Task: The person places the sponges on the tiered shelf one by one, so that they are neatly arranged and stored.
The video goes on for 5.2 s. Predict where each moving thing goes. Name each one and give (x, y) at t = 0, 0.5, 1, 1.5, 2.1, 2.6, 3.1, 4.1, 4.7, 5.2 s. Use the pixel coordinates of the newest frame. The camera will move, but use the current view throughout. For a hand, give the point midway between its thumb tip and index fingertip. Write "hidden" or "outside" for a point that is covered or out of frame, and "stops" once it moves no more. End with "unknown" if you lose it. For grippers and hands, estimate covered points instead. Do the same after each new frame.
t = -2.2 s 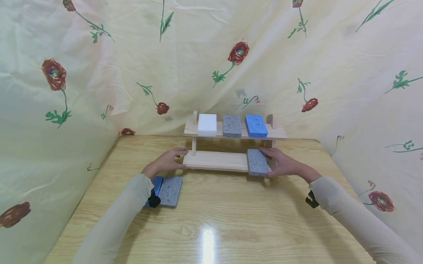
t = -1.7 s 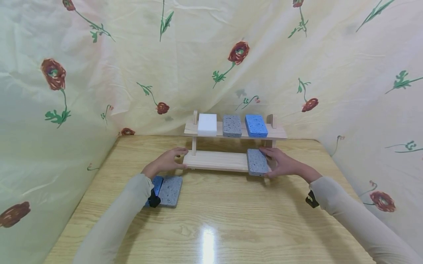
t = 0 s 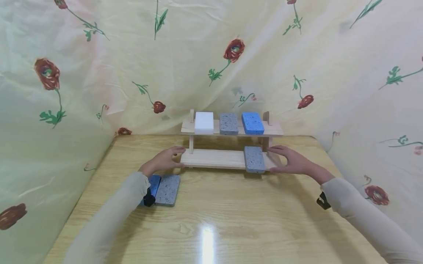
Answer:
left hand: (192, 157) (189, 156) (183, 169) (177, 181) (176, 189) (171, 189) (169, 189) (173, 188) stops

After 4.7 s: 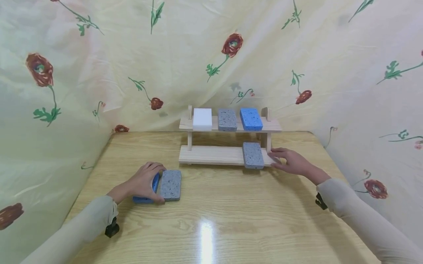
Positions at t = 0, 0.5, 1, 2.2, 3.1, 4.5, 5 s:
gray speckled sponge: (171, 185) (172, 184) (173, 183) (185, 168) (198, 162) (217, 159) (223, 158)
left hand: (173, 185) (174, 183) (175, 181) (187, 168) (199, 162) (218, 160) (224, 158)

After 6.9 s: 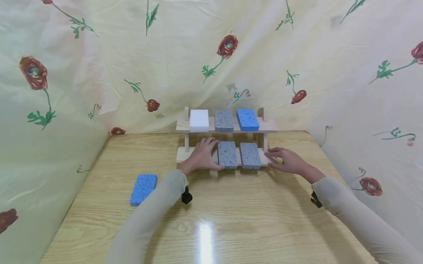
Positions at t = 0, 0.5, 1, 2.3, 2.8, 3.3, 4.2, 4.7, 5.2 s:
left hand: (229, 154) (229, 154) (229, 154) (229, 154) (229, 153) (226, 154) (208, 158) (194, 160) (178, 166)

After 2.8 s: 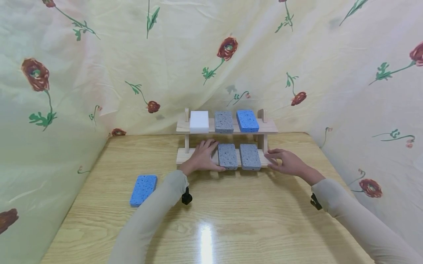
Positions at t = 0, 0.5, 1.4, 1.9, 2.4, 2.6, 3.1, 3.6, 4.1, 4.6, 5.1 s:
left hand: (229, 155) (226, 155) (208, 159) (194, 161) (177, 167) (171, 171) (161, 179) (152, 185) (150, 189) stops

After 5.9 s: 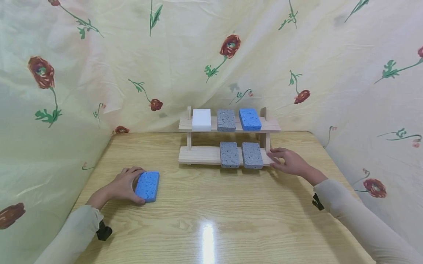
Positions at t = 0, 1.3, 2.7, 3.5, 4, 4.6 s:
blue sponge: (147, 186) (146, 186) (164, 172) (167, 168) (170, 164) (176, 161)
left hand: (153, 186) (153, 185) (169, 170) (172, 166) (175, 162) (182, 159)

